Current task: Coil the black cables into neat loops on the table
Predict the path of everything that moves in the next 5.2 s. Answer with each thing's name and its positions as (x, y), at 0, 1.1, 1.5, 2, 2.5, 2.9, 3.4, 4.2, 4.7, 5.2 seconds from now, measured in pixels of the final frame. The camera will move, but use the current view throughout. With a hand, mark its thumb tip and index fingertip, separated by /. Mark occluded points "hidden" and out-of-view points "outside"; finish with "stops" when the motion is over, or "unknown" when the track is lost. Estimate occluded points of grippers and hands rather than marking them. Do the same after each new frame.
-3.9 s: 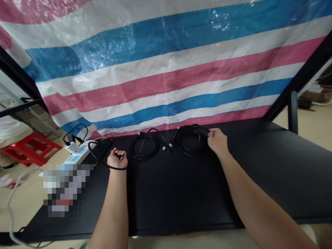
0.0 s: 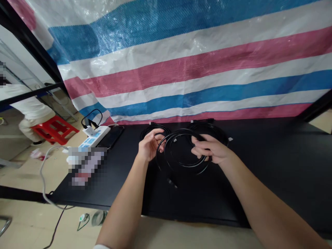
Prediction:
black cable: (182, 149) (177, 149) (175, 144) (169, 141) (164, 143) (149, 124) (146, 130) (158, 135) stops
left hand: (157, 132)/(163, 132) (166, 135)/(163, 134) (166, 138)/(166, 135) (165, 136)/(155, 139) (159, 135)/(149, 140) (149, 132)/(141, 127) (156, 140)/(157, 139) (167, 143)/(169, 142) (161, 136)/(163, 134) (180, 143)/(176, 133)
right hand: (192, 144)/(198, 144) (180, 146)/(184, 146) (186, 131)/(191, 146) (181, 139)/(183, 130) (177, 141)/(179, 138) (165, 127)/(165, 129) (161, 132)/(161, 132) (216, 133)/(214, 132) (218, 134)/(219, 132) (224, 123)/(225, 123)

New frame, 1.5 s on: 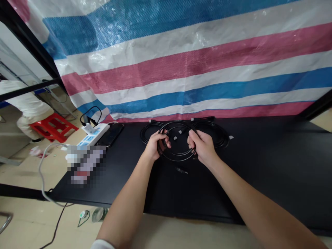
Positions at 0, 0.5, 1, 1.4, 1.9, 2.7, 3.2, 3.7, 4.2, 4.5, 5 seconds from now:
black cable: (176, 142) (169, 139) (163, 141) (147, 121) (145, 127) (159, 133) stops
black cable: (211, 133) (211, 133) (211, 133) (211, 133) (211, 133) (203, 133) (204, 133) (211, 129) (193, 125) (181, 122) (173, 122)
left hand: (166, 136)/(166, 133) (165, 134)/(155, 137) (159, 133)/(149, 138) (149, 130)/(141, 124) (156, 138)/(157, 137) (167, 141)/(169, 140) (162, 133)/(163, 132) (181, 141)/(177, 130) (165, 129)/(165, 129) (135, 121)/(136, 130) (124, 127)/(129, 134)
right hand: (187, 129)/(191, 144) (181, 137)/(183, 128) (177, 139)/(179, 136) (165, 124)/(166, 126) (161, 130)/(161, 130) (217, 130)/(215, 129) (219, 132)/(220, 130) (225, 121)/(226, 121) (230, 124)/(226, 121) (227, 127)/(222, 124) (219, 129)/(220, 125)

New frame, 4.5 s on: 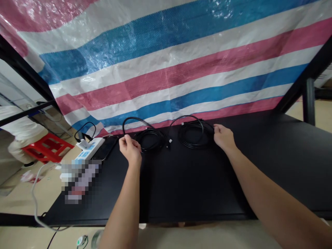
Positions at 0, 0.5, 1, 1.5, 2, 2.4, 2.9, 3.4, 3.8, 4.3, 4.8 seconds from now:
black cable: (171, 128) (164, 129) (173, 128) (173, 129) (174, 129) (176, 128) (175, 128) (183, 130) (179, 138) (169, 135) (146, 135)
left hand: (127, 132)/(128, 141) (117, 139)/(123, 145) (124, 138)/(126, 140) (126, 138)/(130, 143) (133, 136)/(136, 141) (141, 135)/(143, 138) (146, 134)/(147, 140) (153, 135)/(154, 142) (165, 137)/(166, 142) (154, 134)/(150, 133) (136, 141)/(134, 138)
right hand: (213, 128)/(209, 126) (207, 130)/(207, 127) (216, 122)/(221, 127) (215, 119)/(218, 121) (200, 125)/(202, 134) (187, 134)/(197, 135) (195, 130)/(197, 137) (190, 132)/(199, 138) (186, 131)/(193, 143) (178, 134)/(180, 139) (154, 131)/(156, 134)

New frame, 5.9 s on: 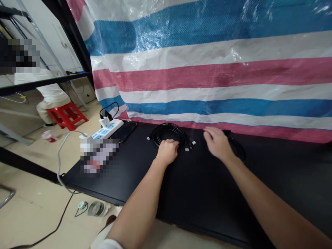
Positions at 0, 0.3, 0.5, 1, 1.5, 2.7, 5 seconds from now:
black cable: (232, 146) (222, 145) (222, 145) (219, 146) (215, 148) (217, 150) (211, 128)
left hand: (176, 146)/(179, 145) (178, 145)/(180, 144) (178, 144)/(179, 142) (176, 141)/(179, 141) (177, 142)/(180, 143) (194, 144)/(196, 142) (162, 127)/(162, 133)
right hand: (205, 133)/(198, 130) (238, 144)/(239, 141) (233, 148)/(237, 144) unknown

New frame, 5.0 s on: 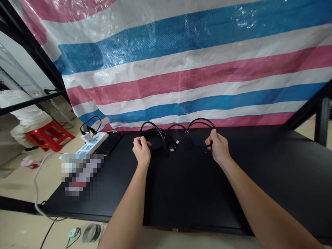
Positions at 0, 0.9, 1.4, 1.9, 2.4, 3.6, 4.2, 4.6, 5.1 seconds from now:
black cable: (182, 129) (190, 145) (178, 141) (166, 138) (153, 139) (189, 140) (194, 138) stops
black cable: hidden hidden hidden hidden hidden (189, 142) (194, 141) stops
left hand: (143, 135)/(143, 140) (166, 143)/(163, 150) (160, 139)/(158, 145) (146, 139)/(146, 139) (139, 142)/(142, 148) (155, 146)/(156, 149) (160, 149)/(159, 152) stops
right hand: (211, 127)/(210, 139) (217, 128)/(211, 144) (185, 139)/(191, 144) (176, 137)/(177, 145) (161, 133)/(164, 133) (190, 151)/(198, 149) (200, 140)/(202, 145) (201, 141)/(202, 146) (201, 143)/(202, 147)

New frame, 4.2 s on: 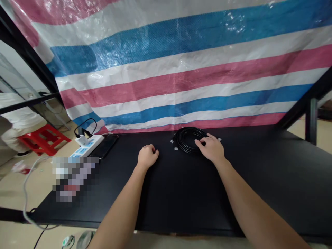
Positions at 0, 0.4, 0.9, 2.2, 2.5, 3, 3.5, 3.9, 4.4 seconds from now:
right hand: (196, 141)/(198, 146) (197, 142)/(198, 147) (197, 144)/(198, 148) (208, 139)/(208, 136) (210, 138)/(209, 135) (210, 137)/(208, 139) (210, 137)/(208, 137) (211, 138)/(209, 136) unknown

